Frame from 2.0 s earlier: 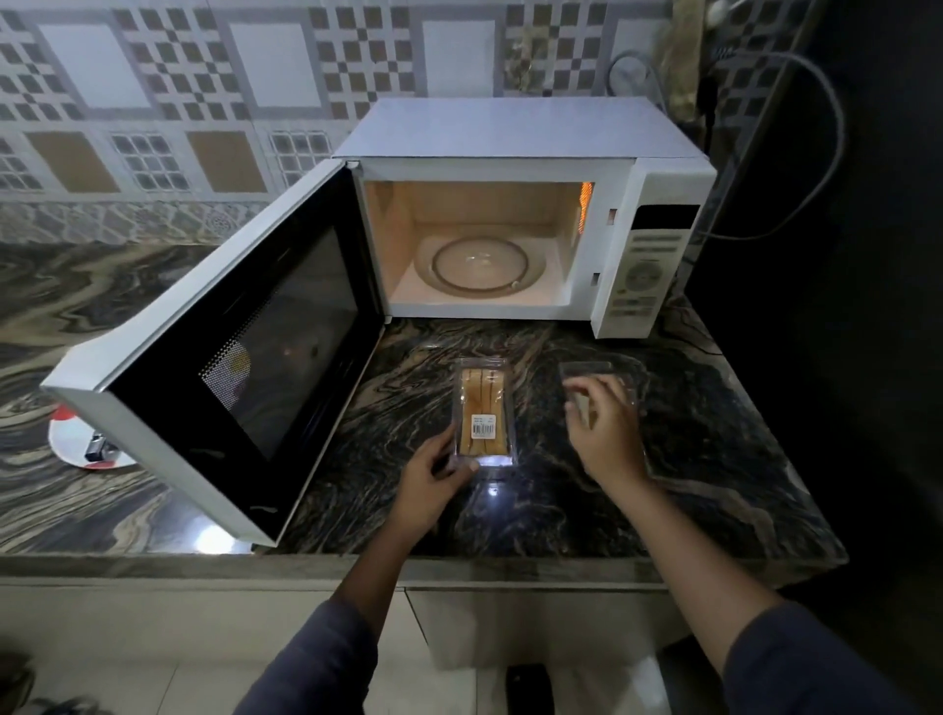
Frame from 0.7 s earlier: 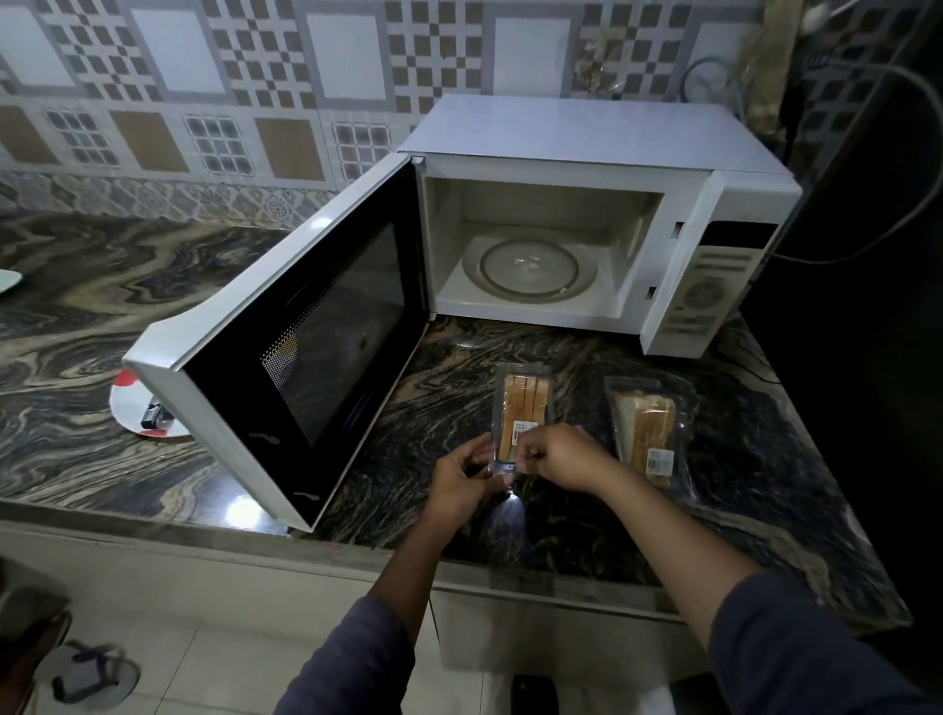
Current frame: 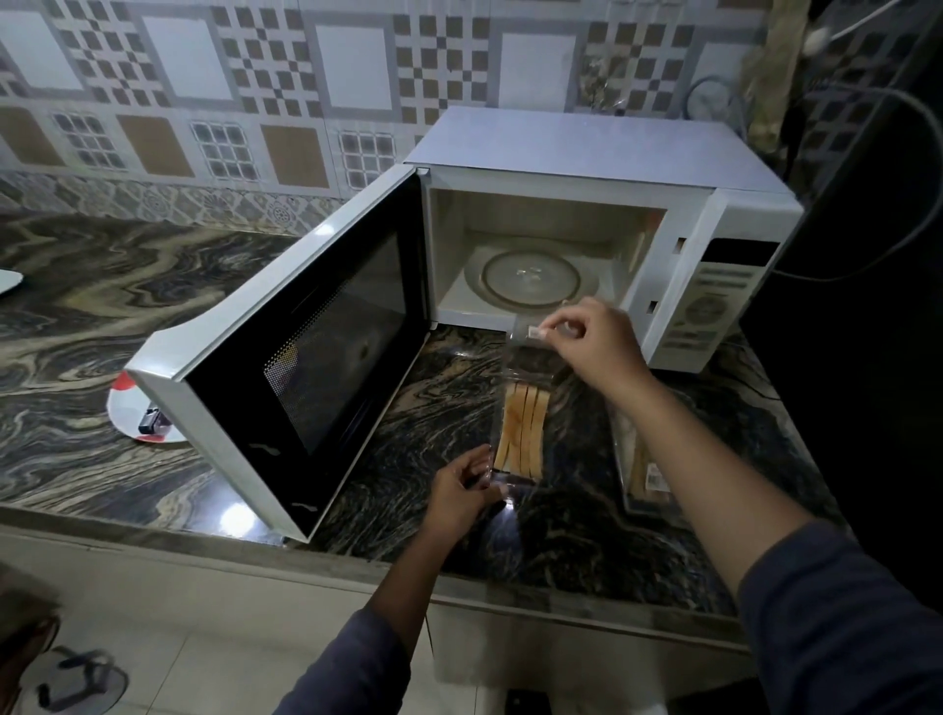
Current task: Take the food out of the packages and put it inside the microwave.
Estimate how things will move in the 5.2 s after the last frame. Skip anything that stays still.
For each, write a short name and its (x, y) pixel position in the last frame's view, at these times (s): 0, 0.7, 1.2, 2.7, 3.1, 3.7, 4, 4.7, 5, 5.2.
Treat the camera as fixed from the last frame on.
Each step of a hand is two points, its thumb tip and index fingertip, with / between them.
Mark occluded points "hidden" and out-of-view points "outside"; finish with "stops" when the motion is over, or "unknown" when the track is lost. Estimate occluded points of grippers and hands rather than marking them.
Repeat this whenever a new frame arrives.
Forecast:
sandwich with brown crust: (522, 429) (520, 445) (519, 427) (563, 282) (558, 281) (563, 266) stops
left hand: (502, 493)/(485, 452) (489, 472)/(492, 465) (497, 468)/(500, 465) (484, 354)/(474, 347) (483, 350)/(474, 335) (478, 354)/(475, 347) (485, 391)/(494, 392) (488, 480)/(492, 484) (486, 486)/(493, 488) (487, 480)/(486, 478)
right hand: (542, 327)/(540, 327) (483, 392)/(518, 389) (502, 385)/(531, 371) (560, 236)/(573, 240) (546, 233)/(549, 241) (548, 293)/(568, 273) (550, 378)/(565, 364) (545, 496)/(546, 491) (545, 499)/(543, 495) (556, 495)/(546, 493)

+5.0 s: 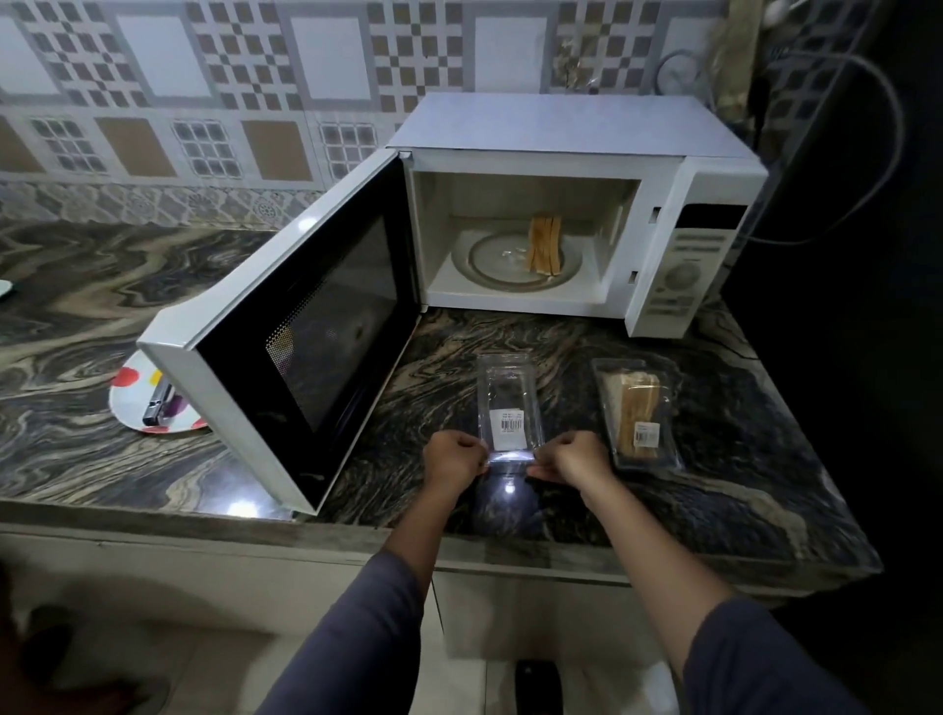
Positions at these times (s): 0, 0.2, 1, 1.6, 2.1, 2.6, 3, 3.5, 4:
sandwich with pale crust: (634, 411) (634, 411) (634, 411) (634, 411) (634, 411) (634, 411) (630, 418) (634, 417) (681, 469)
left hand: (483, 453)/(489, 454) (483, 446)/(483, 446) (614, 451)/(600, 440) (632, 472)/(623, 442) (630, 472)/(613, 453) (627, 467)/(611, 452) (619, 459)/(610, 447) stops
right hand: (539, 461)/(538, 458) (550, 457)/(540, 455) (661, 457)/(650, 438) (644, 462)/(641, 465) (643, 455)/(647, 457) (685, 312)/(686, 307) (622, 368)/(647, 361) (617, 385)/(632, 385) (665, 436)/(690, 439)

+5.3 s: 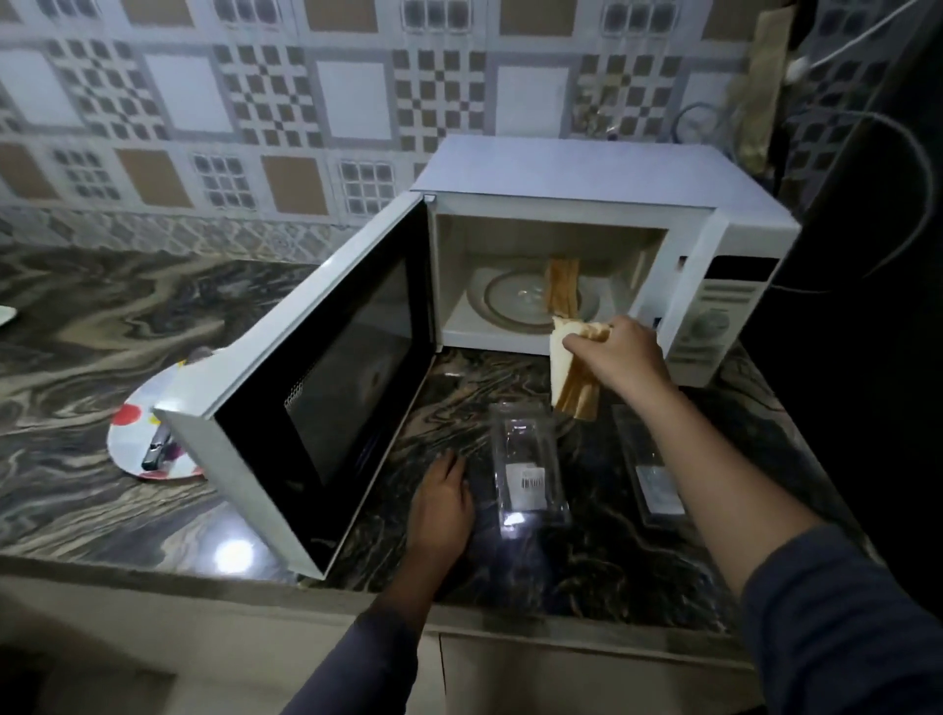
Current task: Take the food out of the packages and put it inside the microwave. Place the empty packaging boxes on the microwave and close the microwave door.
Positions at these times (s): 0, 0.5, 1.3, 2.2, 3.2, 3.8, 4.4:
clear plastic sandwich box: (653, 472) (653, 472) (653, 472) (656, 469) (669, 472) (676, 476) (662, 461)
sandwich with pale crust: (575, 369) (530, 295) (525, 289) stops
left hand: (463, 476)/(460, 447) (478, 381)/(471, 364) (484, 378)/(477, 360) (490, 407)/(494, 400) (649, 516)/(652, 521) (639, 499)/(622, 482) (577, 478)/(504, 447)
right hand: (565, 333)/(593, 332) (513, 264)/(526, 275) (524, 265)/(533, 264) (659, 416)/(662, 407) (704, 532)/(713, 534) (707, 501)/(715, 509) (635, 483)/(695, 452)

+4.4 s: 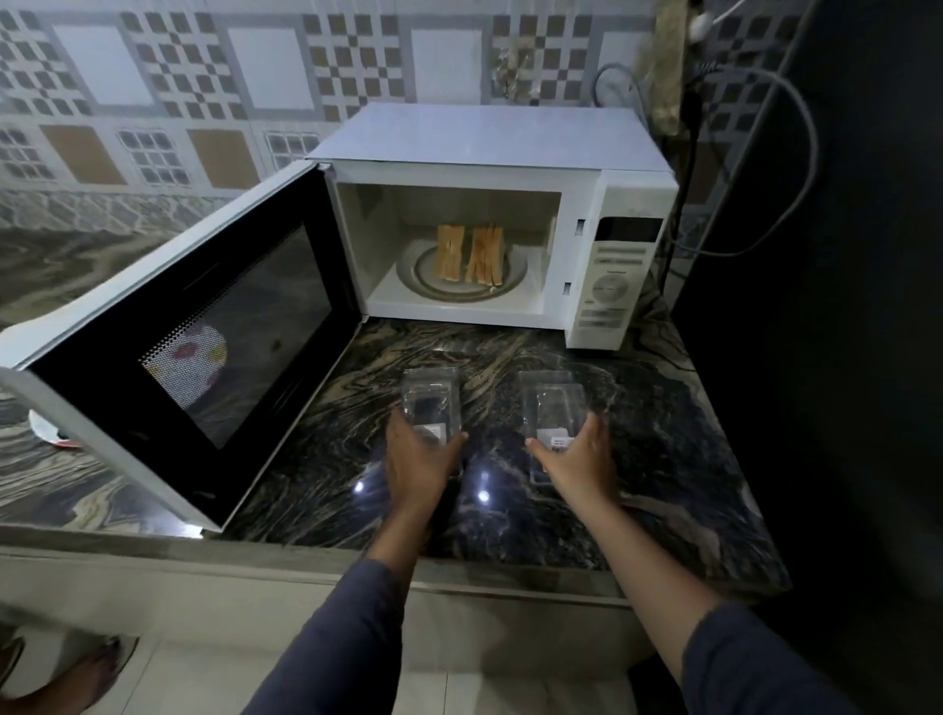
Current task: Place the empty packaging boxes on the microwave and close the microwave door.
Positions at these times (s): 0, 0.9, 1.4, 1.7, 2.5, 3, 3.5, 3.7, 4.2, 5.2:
clear plastic sandwich box: (432, 410) (446, 121) (484, 103) (485, 98) (478, 110) stops
clear plastic sandwich box: (553, 416) (585, 118) (579, 93) (571, 102) (572, 113) stops
microwave door: (211, 342) (211, 342) (211, 342) (211, 342) (211, 342) (255, 345) (350, 351) (410, 314) (438, 273) (441, 257)
left hand: (471, 434)/(408, 407) (484, 160)/(413, 121) (509, 107)/(443, 62) (512, 107)/(444, 63) (216, 101)/(195, 74) (11, 374)/(69, 375) (304, 388)/(328, 397) (462, 357)/(470, 358) (570, 268)/(567, 274) (567, 265)/(565, 292)
right hand: (526, 437)/(589, 407) (549, 165)/(629, 124) (553, 88)/(615, 39) (540, 105)/(604, 53) (359, 187)/(389, 156) outside (304, 364)/(310, 334) (462, 316)/(473, 282) (571, 232)/(582, 195) (582, 209)/(619, 176)

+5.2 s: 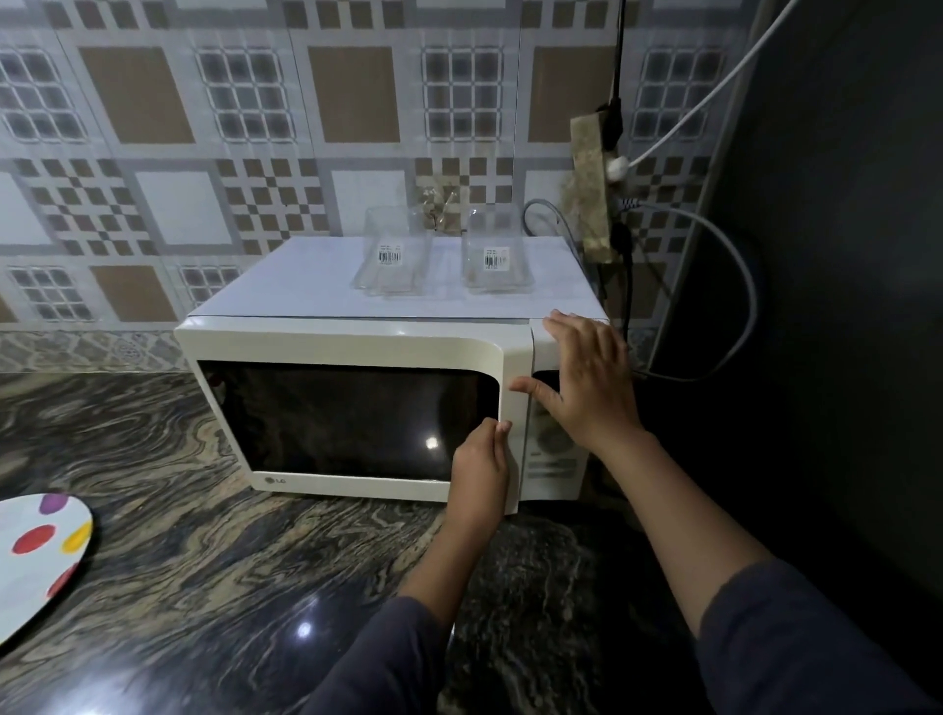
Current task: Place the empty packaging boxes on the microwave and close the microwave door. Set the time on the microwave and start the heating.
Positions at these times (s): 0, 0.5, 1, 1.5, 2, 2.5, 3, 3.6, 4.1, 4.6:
left hand: (502, 421)/(502, 456) (503, 412)/(504, 440) (503, 414)/(502, 444) (499, 417)/(501, 441) (502, 416)/(505, 440) (502, 414)/(502, 444) (476, 502)/(479, 498) (477, 537)/(460, 500) stops
right hand: (508, 368)/(550, 322) (509, 366)/(551, 321) (551, 403)/(629, 354) (548, 458)/(591, 405) (549, 460)/(588, 409) (553, 439)/(583, 411) (559, 497)/(585, 475) (552, 538)/(575, 504) stops

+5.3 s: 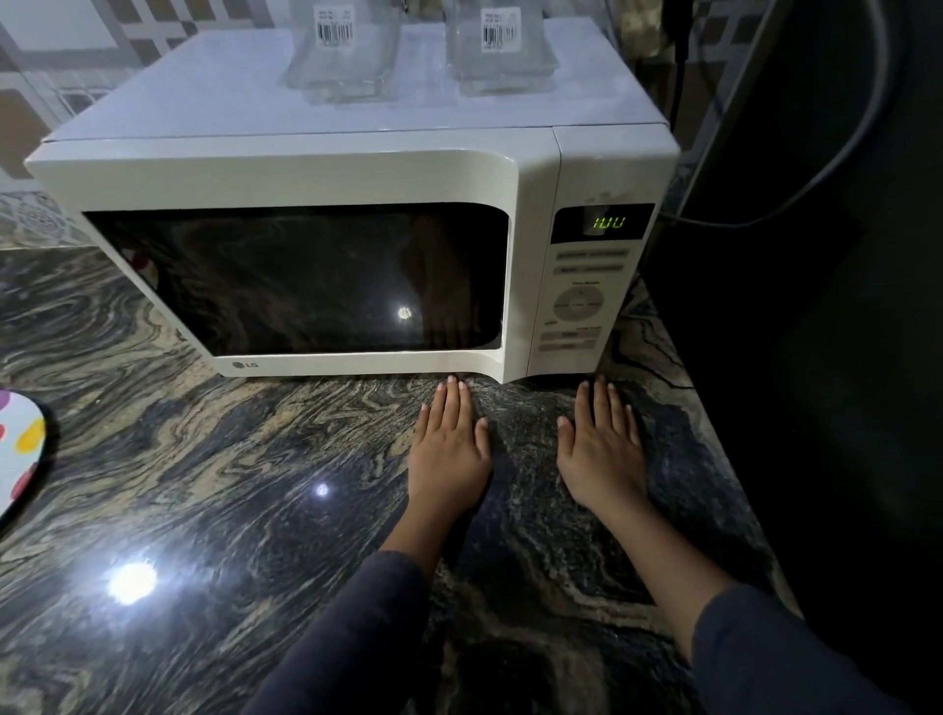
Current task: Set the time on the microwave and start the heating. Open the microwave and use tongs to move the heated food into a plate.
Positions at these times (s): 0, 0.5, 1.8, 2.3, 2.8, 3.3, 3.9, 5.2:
microwave door: (309, 273) (309, 273) (309, 273) (309, 273) (309, 273) (309, 273) (314, 286) (258, 390)
left hand: (482, 422)/(461, 376) (481, 421)/(461, 377) (478, 396)/(466, 376) (509, 288)/(520, 300) (511, 289)/(520, 298) (513, 277)/(515, 301) (516, 270)/(518, 300) (460, 434)/(476, 452)
right hand: (566, 415)/(589, 378) (568, 414)/(590, 378) (566, 408)/(604, 373) (562, 351)/(599, 329) (562, 351)/(595, 320) (634, 201)/(675, 139) (606, 186)/(618, 129) (506, 241)/(476, 235)

